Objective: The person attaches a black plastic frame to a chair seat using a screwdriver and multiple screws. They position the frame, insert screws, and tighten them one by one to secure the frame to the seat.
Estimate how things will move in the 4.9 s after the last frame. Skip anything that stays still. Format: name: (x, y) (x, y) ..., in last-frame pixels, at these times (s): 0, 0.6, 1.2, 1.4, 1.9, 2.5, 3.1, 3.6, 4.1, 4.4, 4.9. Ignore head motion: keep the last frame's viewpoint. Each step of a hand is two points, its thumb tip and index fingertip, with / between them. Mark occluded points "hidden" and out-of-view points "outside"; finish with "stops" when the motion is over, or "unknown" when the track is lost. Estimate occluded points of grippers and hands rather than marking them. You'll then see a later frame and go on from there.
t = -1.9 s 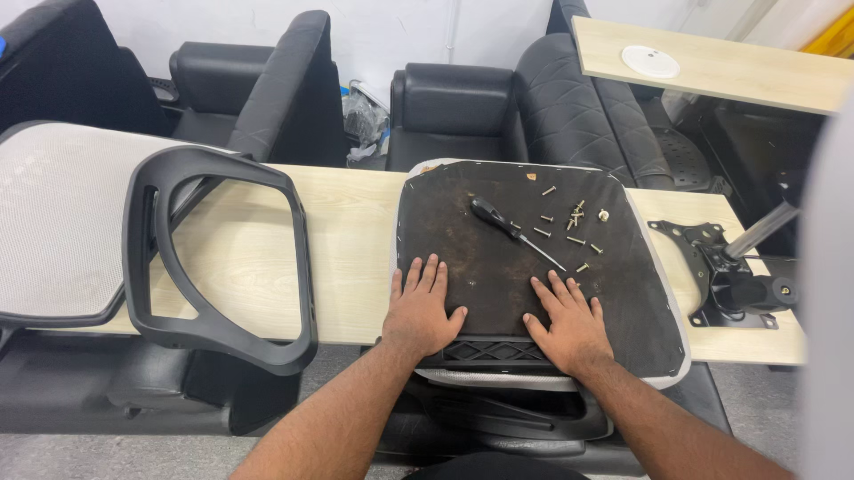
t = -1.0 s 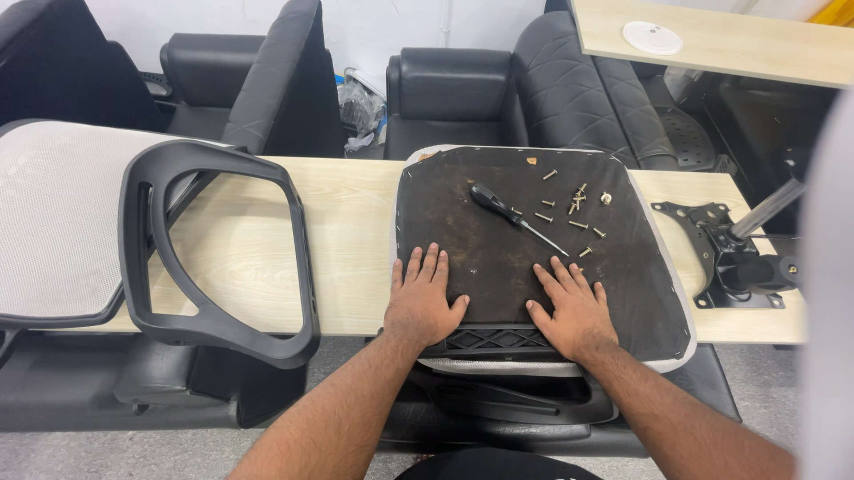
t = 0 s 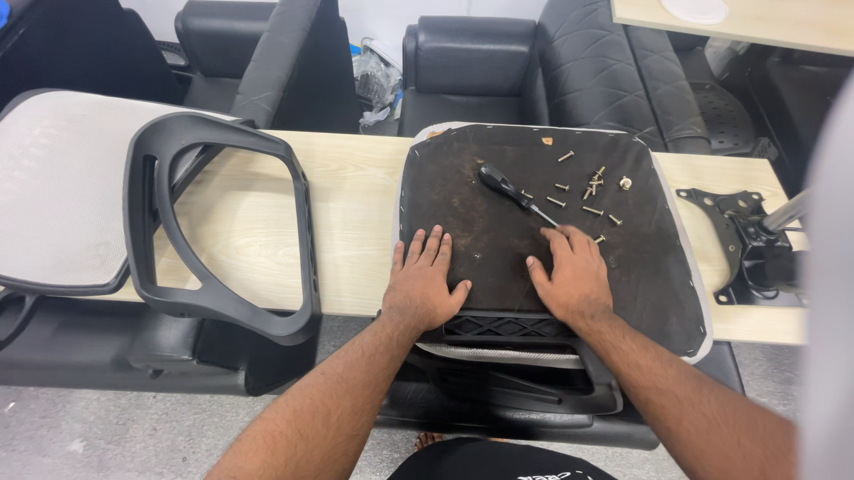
black-handled screwdriver: (524, 201) (524, 210) (547, 273) (551, 280) (549, 278) (551, 271) (554, 273) (546, 275) (495, 310) (500, 328) (502, 332)
silver screw: (526, 195) (526, 195) (526, 195) (526, 195) (518, 199) (442, 267) (416, 315) (416, 328) (417, 324) (416, 324) (411, 318)
black plastic armrest frame: (507, 359) (507, 359) (507, 359) (507, 359) (507, 359) (507, 359) (507, 359) (507, 359) (478, 355) stops
left hand: (463, 282)/(442, 236) (463, 283)/(443, 236) (453, 269)/(438, 235) (445, 257)/(439, 227) (511, 207)/(518, 196) (445, 268)/(446, 266) (426, 314)/(416, 308) (424, 327)/(419, 326) (424, 323)/(419, 323) (422, 323)/(418, 326) (415, 318)/(413, 311)
right hand: (532, 261)/(548, 230) (539, 232)/(537, 213) (556, 285)/(564, 276) (558, 290)/(566, 283) (557, 292)/(564, 284) (561, 286)/(571, 277) (549, 285)/(558, 275) (547, 287)/(556, 280) (499, 318)/(503, 306) (485, 369)/(503, 310) (489, 357)/(504, 308)

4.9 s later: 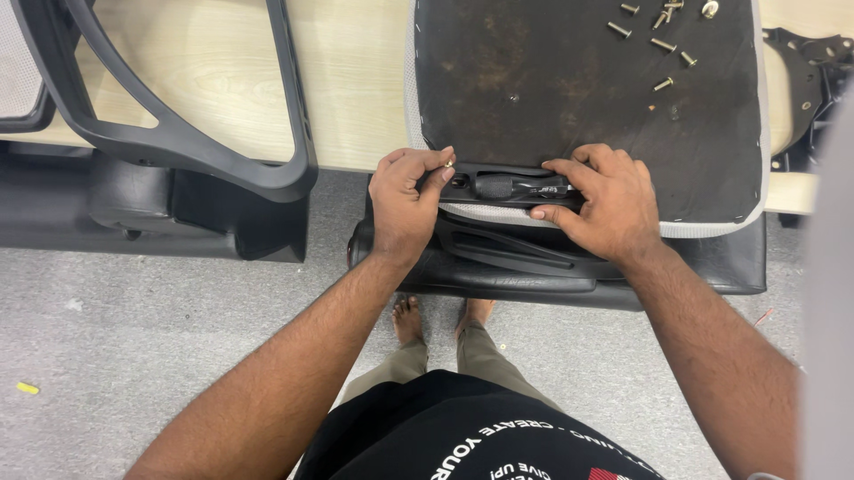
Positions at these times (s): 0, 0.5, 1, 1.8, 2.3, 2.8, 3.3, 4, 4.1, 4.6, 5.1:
black-handled screwdriver: (550, 191) (548, 192) (550, 199) (547, 194) (547, 195) (551, 194) (564, 150) (538, 123) (533, 122) (524, 129) (511, 129)
silver screw: (450, 164) (451, 162) (458, 174) (456, 176) (456, 181) stops
left hand: (451, 168)/(450, 159) (454, 169)/(449, 162) (457, 178)/(455, 173) (460, 181)/(456, 185) (452, 187)/(457, 184) stops
right hand: (529, 219)/(551, 166) (528, 218)/(552, 170) (530, 218)/(551, 171) (527, 219)/(550, 170) (528, 220)/(550, 169) (529, 220)/(550, 170) (556, 169)/(559, 150) (522, 130)/(531, 107) (516, 133)/(527, 108) (492, 148)/(509, 116) (494, 144)/(480, 129)

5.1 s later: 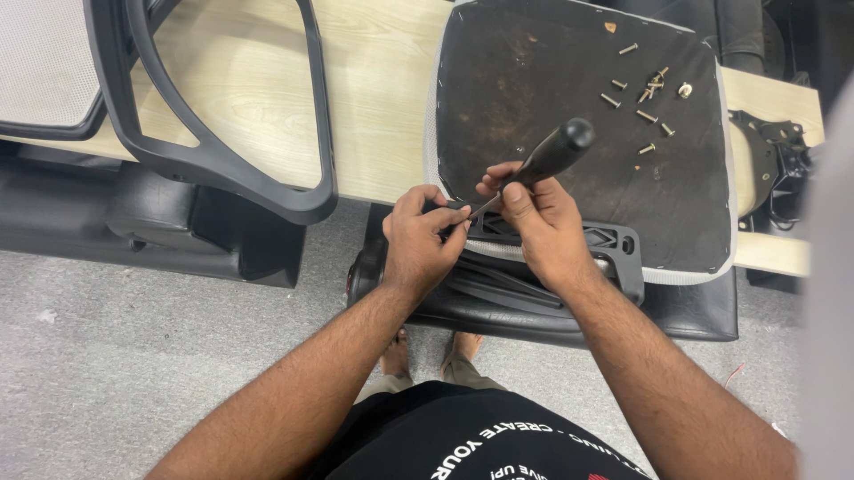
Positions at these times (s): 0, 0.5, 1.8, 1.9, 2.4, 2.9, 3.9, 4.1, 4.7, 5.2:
black-handled screwdriver: (523, 176) (509, 182) (493, 161) (497, 166) (507, 163) (504, 168) (503, 177) (506, 178) (492, 192) (499, 202)
black plastic armrest frame: (522, 260) (523, 261) (527, 266) (529, 267) (529, 266) (529, 270) (521, 275) (520, 274) (521, 278) (526, 278)
right hand: (509, 188)/(495, 175) (477, 198)/(492, 180) (489, 173)/(474, 154) (480, 182)/(481, 160) (505, 168)/(482, 136) (496, 166)/(477, 152) (495, 186)/(511, 124) (481, 188)/(515, 139) (489, 177)/(500, 136) (504, 210)/(505, 186)

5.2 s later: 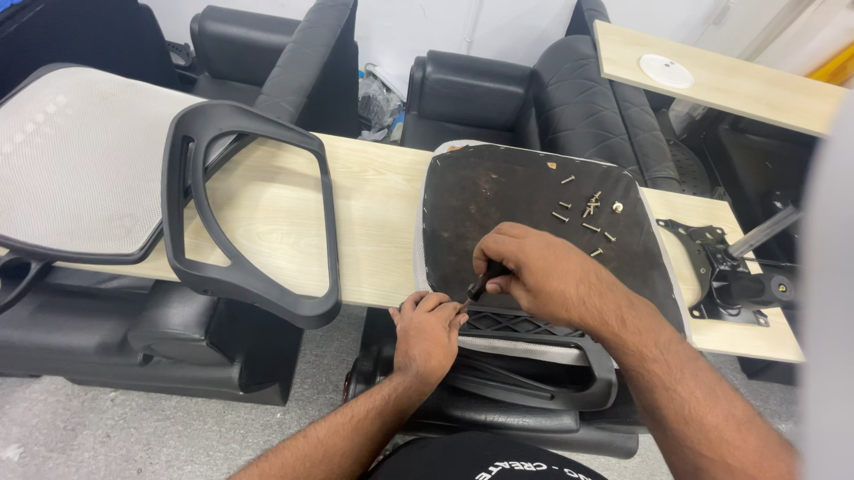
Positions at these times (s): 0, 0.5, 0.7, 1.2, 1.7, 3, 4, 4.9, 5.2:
left hand: (466, 318)/(461, 310) (461, 315)/(457, 311) (464, 320)/(455, 316) (468, 325)/(456, 315) (468, 321)/(458, 313) (473, 329)/(462, 323) (458, 318)/(457, 312) (423, 316)/(442, 332) (435, 309)/(443, 326)
right hand: (485, 290)/(483, 272) (486, 272)/(482, 248) (478, 261)/(509, 265) (480, 271)/(494, 259) (478, 285)/(474, 261) (484, 288)/(504, 271) (479, 273)/(501, 264) (511, 265)/(507, 248) (506, 293)/(498, 265)

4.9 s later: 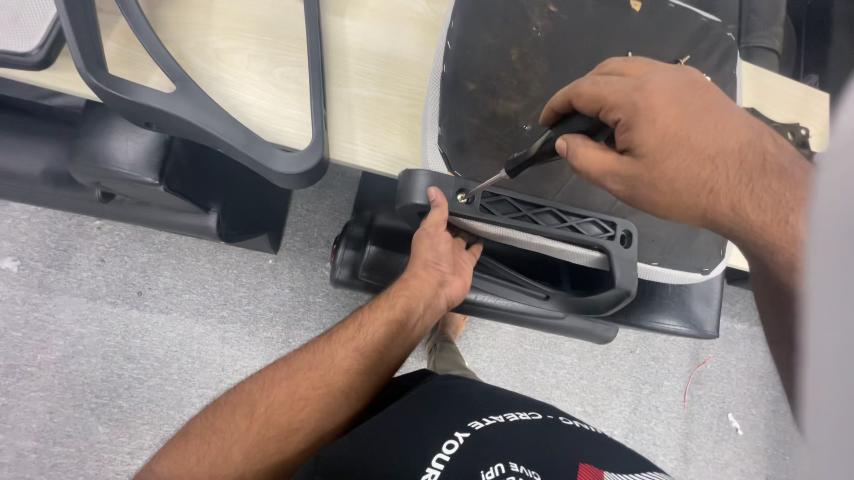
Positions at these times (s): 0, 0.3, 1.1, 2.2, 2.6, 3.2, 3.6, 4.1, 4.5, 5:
black-handled screwdriver: (527, 159) (519, 166) (511, 158) (677, 162) (731, 182) (682, 187) (674, 196) (676, 195) (665, 202) (651, 214)
silver screw: (672, 148) (672, 148) (672, 148) (672, 148) (672, 148) (672, 148) (629, 163) (647, 168) (621, 203) (587, 222)
black plastic armrest frame: (523, 245) (522, 243) (519, 241) (512, 237) (505, 242) (538, 252) (538, 252) (538, 252) (538, 252) (524, 237)
left hand: (433, 191)/(451, 212) (448, 185)/(453, 206) (448, 184)/(450, 204) (454, 187)/(445, 197) (443, 185)/(430, 197) (590, 184)/(581, 131) (622, 163)/(625, 152) (638, 173)/(644, 161) (608, 208)/(610, 195) (582, 223)/(578, 217)
right hand: (569, 140)/(566, 115) (554, 178)/(549, 138) (533, 166)/(520, 130) (757, 170)/(726, 182) (773, 220)/(749, 211) (696, 220)/(696, 217) (682, 226)/(686, 221) (684, 227)/(689, 222) (672, 238)/(678, 225) (657, 251)/(659, 238)

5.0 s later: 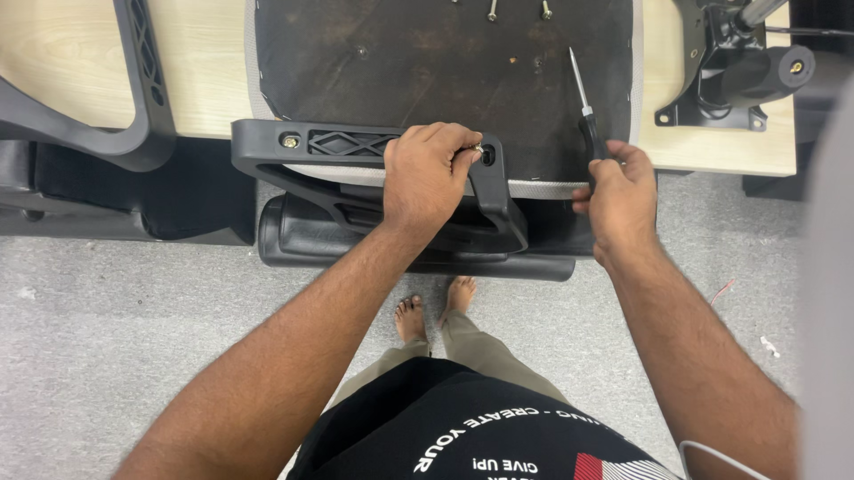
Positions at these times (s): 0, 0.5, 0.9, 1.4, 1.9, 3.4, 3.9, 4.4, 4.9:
black-handled screwdriver: (588, 123) (528, 174) (520, 176) (526, 179) (522, 180) (479, 190) (489, 174) (492, 165) (528, 95)
silver screw: (476, 148) (471, 140) (471, 136) (403, 216) (396, 205) hidden hidden hidden (458, 109)
left hand: (479, 151)/(476, 145) (472, 143)/(468, 135) (470, 142)/(466, 132) (407, 210)/(403, 206) (390, 178)/(409, 185) (392, 182)/(406, 189) (395, 177)/(412, 182) (393, 187)/(406, 196) (460, 109)/(458, 99)
right hand: (600, 167)/(608, 151) (514, 214)/(524, 212) (494, 233)/(516, 215) (494, 231)/(521, 214) (491, 231)/(521, 215) (485, 214)/(509, 195) (489, 210)/(512, 186) (493, 209)/(511, 181) (535, 137)/(562, 123)

